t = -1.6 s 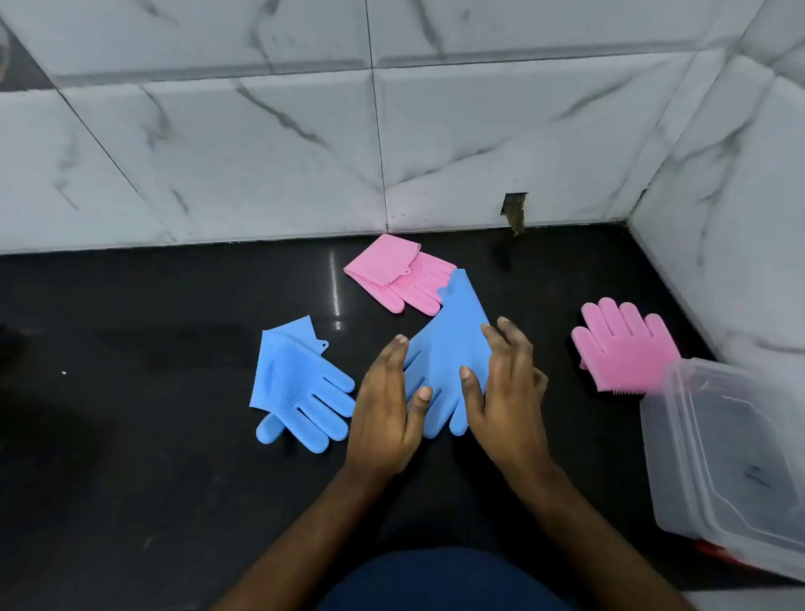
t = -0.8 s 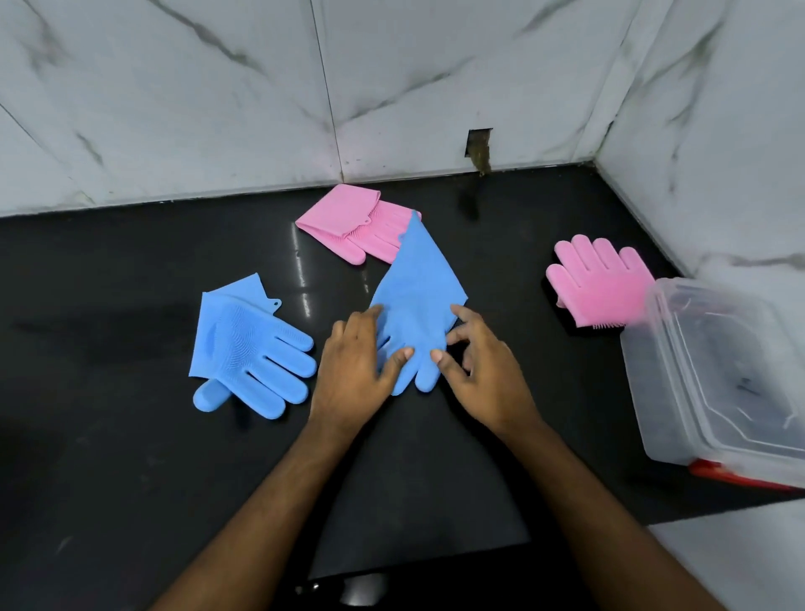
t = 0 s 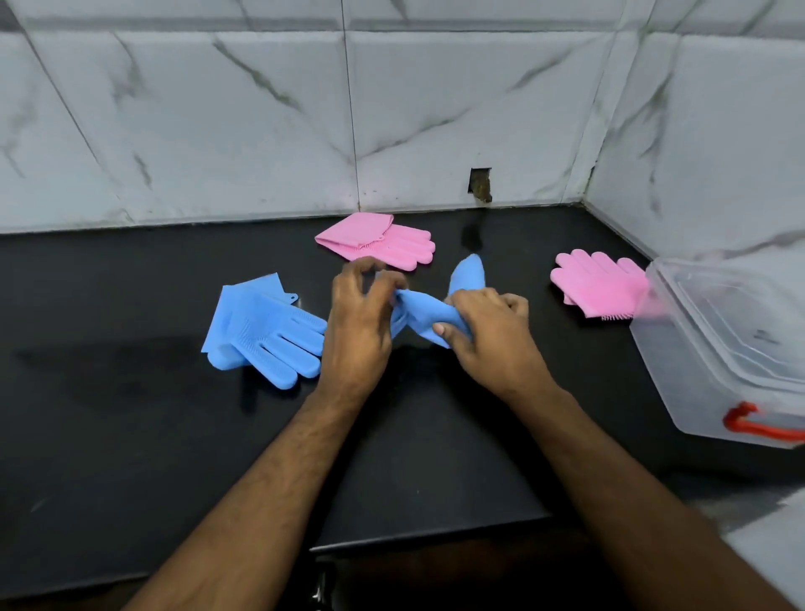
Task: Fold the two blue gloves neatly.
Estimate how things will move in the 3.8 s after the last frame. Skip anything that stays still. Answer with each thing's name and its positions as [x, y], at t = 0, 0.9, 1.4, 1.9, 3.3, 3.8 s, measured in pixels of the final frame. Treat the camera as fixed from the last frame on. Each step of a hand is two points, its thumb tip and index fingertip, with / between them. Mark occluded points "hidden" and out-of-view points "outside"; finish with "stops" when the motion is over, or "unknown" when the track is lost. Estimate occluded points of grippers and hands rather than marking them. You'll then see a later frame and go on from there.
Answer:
blue silicone glove: [434, 312] [476, 360] [456, 375] [438, 375] stops
blue silicone glove: [260, 331] [260, 331] [260, 331] [260, 331] [384, 252] [375, 270]
left hand: [393, 300]/[400, 282] [409, 311]/[406, 296] [394, 313]/[388, 285] [385, 286]/[373, 266] [359, 268]/[374, 232] [340, 221]/[399, 222]

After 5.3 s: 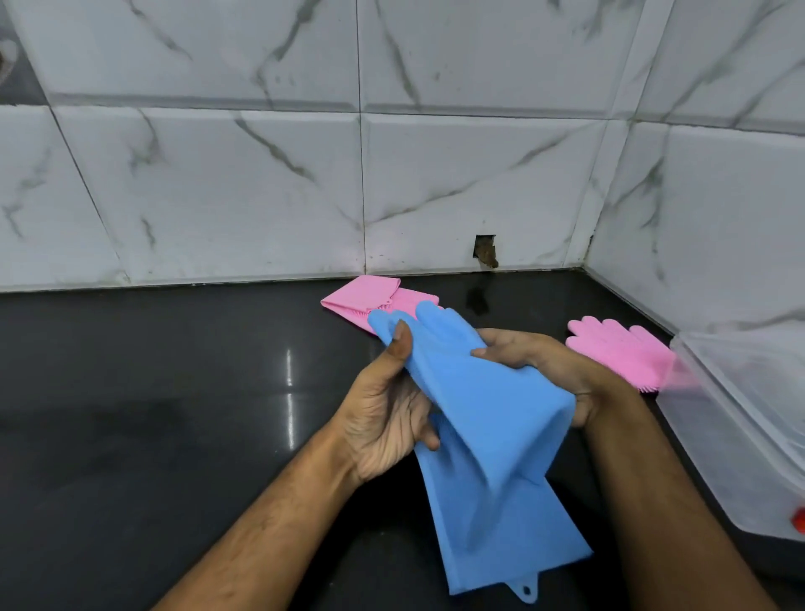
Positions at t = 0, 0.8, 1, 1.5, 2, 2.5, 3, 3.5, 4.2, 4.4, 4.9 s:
blue silicone glove: [509, 542] [509, 542] [509, 542] [433, 507] [441, 517] [438, 502] [443, 517] [468, 461] [463, 462] [465, 465] [468, 459]
blue silicone glove: [488, 403] [489, 455] [495, 453] [494, 458] [483, 464] [482, 464] [482, 461] [472, 456] [465, 458] [465, 461] [470, 456]
left hand: [416, 319]/[472, 336] [424, 393]/[439, 375] [429, 391]/[431, 370] [426, 360]/[428, 371] [415, 385]/[407, 371] [399, 378]/[392, 366] [394, 381]/[392, 371] [387, 374]/[384, 365] [392, 353]/[365, 342] [404, 360]/[375, 379] [416, 365]/[407, 378]
right hand: [472, 357]/[445, 345] [486, 372]/[448, 362] [474, 381]/[459, 365] [480, 379]/[480, 371] [471, 372]/[476, 366] [484, 358]/[492, 347] [488, 362]/[486, 348] [479, 359]/[480, 351] [470, 356]/[475, 382] [471, 347]/[490, 396] [472, 369]/[478, 384]

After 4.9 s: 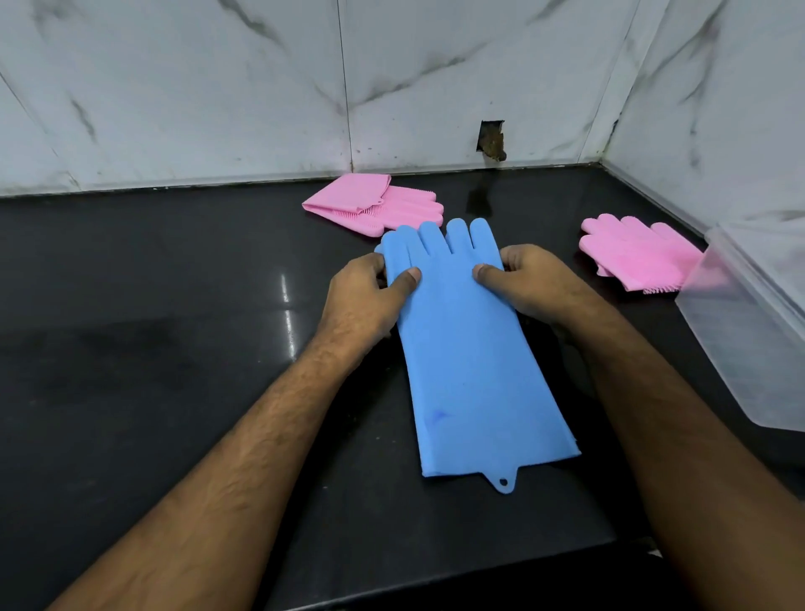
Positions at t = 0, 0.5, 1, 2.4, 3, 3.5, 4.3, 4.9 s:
blue silicone glove: [473, 359] [479, 319] [449, 306] [490, 298] [485, 270] [465, 270] [476, 276] [460, 293]
blue silicone glove: [473, 359] [479, 319] [449, 306] [489, 298] [484, 270] [464, 270] [474, 276] [460, 293]
left hand: [413, 266]/[403, 281] [439, 298]/[409, 250] [405, 280]/[406, 254] [476, 320]/[491, 335] [436, 262]/[437, 291] [421, 253]/[393, 300] [451, 269]/[448, 247] [426, 275]/[435, 281]
right hand: [476, 268]/[482, 286] [489, 238]/[501, 266] [468, 234]/[471, 251] [494, 239]/[491, 235] [556, 191]/[485, 261] [483, 275]/[476, 256] [502, 241]/[481, 218] [487, 229]/[486, 237]

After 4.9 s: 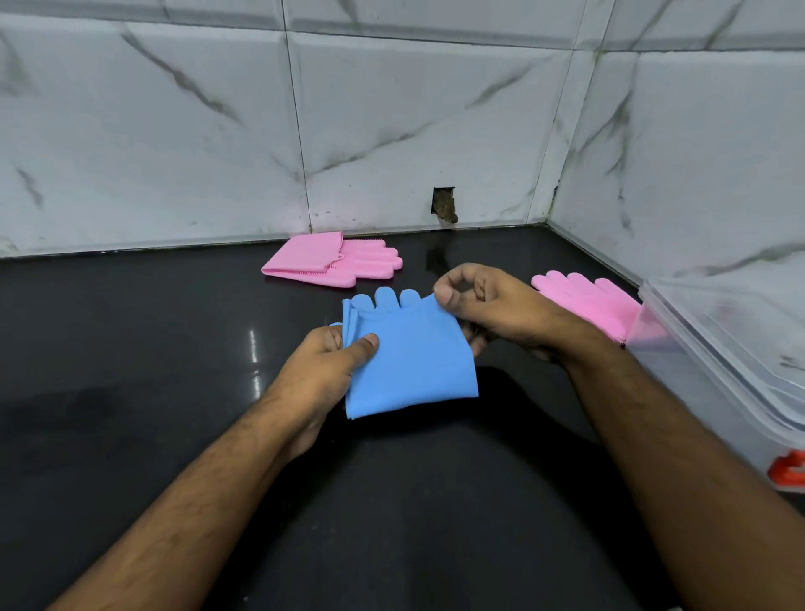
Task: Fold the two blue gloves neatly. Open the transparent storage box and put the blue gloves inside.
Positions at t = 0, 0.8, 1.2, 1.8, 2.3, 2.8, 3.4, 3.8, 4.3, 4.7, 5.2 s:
blue silicone glove: [410, 355] [403, 343] [400, 338] [401, 336] [397, 336] [397, 339] [399, 329] [425, 328] [434, 332] [426, 333] [426, 333]
blue silicone glove: [410, 355] [403, 343] [400, 338] [401, 336] [397, 336] [397, 339] [399, 329] [425, 328] [434, 332] [426, 333] [426, 333]
left hand: [375, 338]/[386, 344] [373, 359]/[384, 345] [367, 330]/[367, 323] [369, 341]/[359, 327] [369, 337]/[339, 328] [357, 332]/[337, 328] [356, 318]/[345, 310] [380, 307]/[368, 308] [382, 275]/[366, 282] [486, 315]/[476, 295] [537, 347]/[530, 331]
right hand: [432, 292]/[435, 298] [424, 316]/[418, 307] [423, 342]/[419, 332] [424, 339]/[433, 332] [424, 326]/[442, 309] [427, 312]/[445, 335] [429, 309]/[427, 314] [452, 299]/[453, 300] [463, 272]/[478, 270] [505, 308]/[512, 287] [582, 385]/[592, 357]

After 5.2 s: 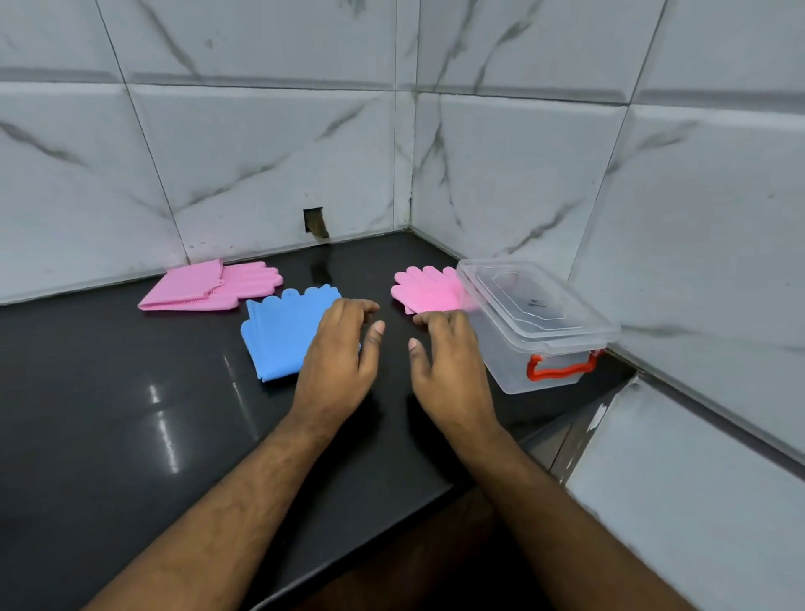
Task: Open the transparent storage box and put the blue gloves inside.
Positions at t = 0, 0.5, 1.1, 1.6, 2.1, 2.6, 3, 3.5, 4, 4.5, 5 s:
transparent storage box with red handles: [531, 338] [531, 338] [494, 350] stops
transparent plastic lid: [533, 300] [533, 300] [507, 312] [497, 311] [497, 314] [494, 304] [529, 283] [411, 281] [177, 404] [169, 404] [145, 398]
left hand: [377, 324]/[373, 313] [444, 285]/[432, 278] [444, 286]/[450, 283] [477, 328]/[449, 275] [474, 321]/[447, 279] [427, 286]/[427, 268] [448, 284]/[439, 238] [299, 276]/[329, 262] outside/[109, 357] [96, 385]/[105, 386] [222, 385]/[209, 370]
right hand: [414, 345]/[419, 324] [505, 365]/[525, 324] [562, 363]/[598, 323] [553, 364]/[588, 324] [567, 361]/[601, 319] [561, 354]/[596, 309] [596, 331]/[611, 308] [517, 322]/[520, 288] [274, 447]/[258, 438] [207, 454]/[173, 444] [288, 349]/[288, 337]

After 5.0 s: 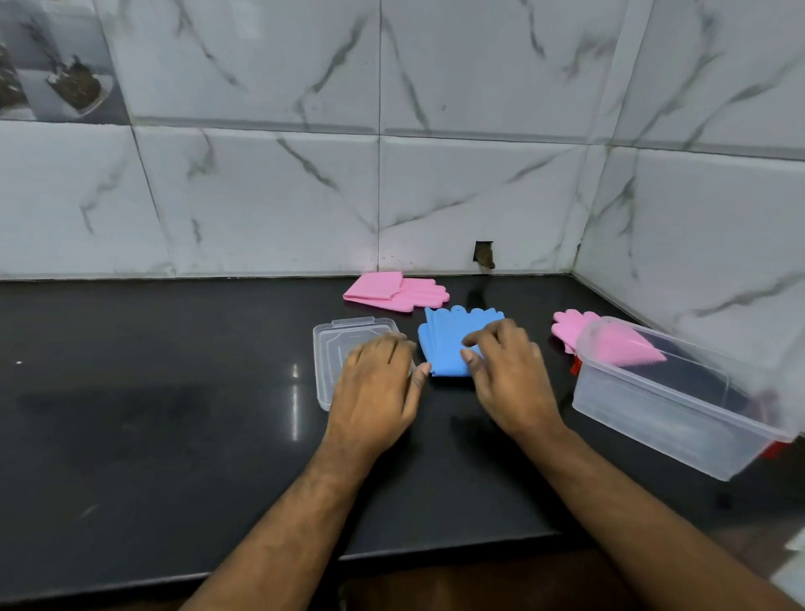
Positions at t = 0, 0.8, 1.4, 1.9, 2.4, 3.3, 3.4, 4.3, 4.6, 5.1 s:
blue silicone glove: [453, 340] [477, 337] [498, 344] [518, 404] [511, 434] [559, 357] [600, 320] [710, 363] [687, 364] [668, 362]
blue silicone glove: [453, 340] [477, 337] [498, 344] [518, 404] [511, 434] [559, 357] [600, 320] [711, 357] [687, 358] [668, 357]
left hand: [421, 366]/[410, 353] [485, 343]/[454, 317] [495, 343]/[475, 298] [502, 336]/[515, 354] [525, 366]/[530, 372] [454, 311]/[492, 338] [479, 320]/[502, 347] [636, 385]/[620, 349] [636, 373]/[626, 354] [615, 371]/[612, 358]
right hand: [470, 354]/[470, 344] [477, 321]/[475, 330] [493, 328]/[485, 312] [525, 366]/[535, 337] [489, 399]/[507, 322] [563, 305]/[583, 268] [619, 269]/[644, 232] [754, 352]/[750, 341] [733, 349]/[751, 329] [687, 368]/[732, 329]

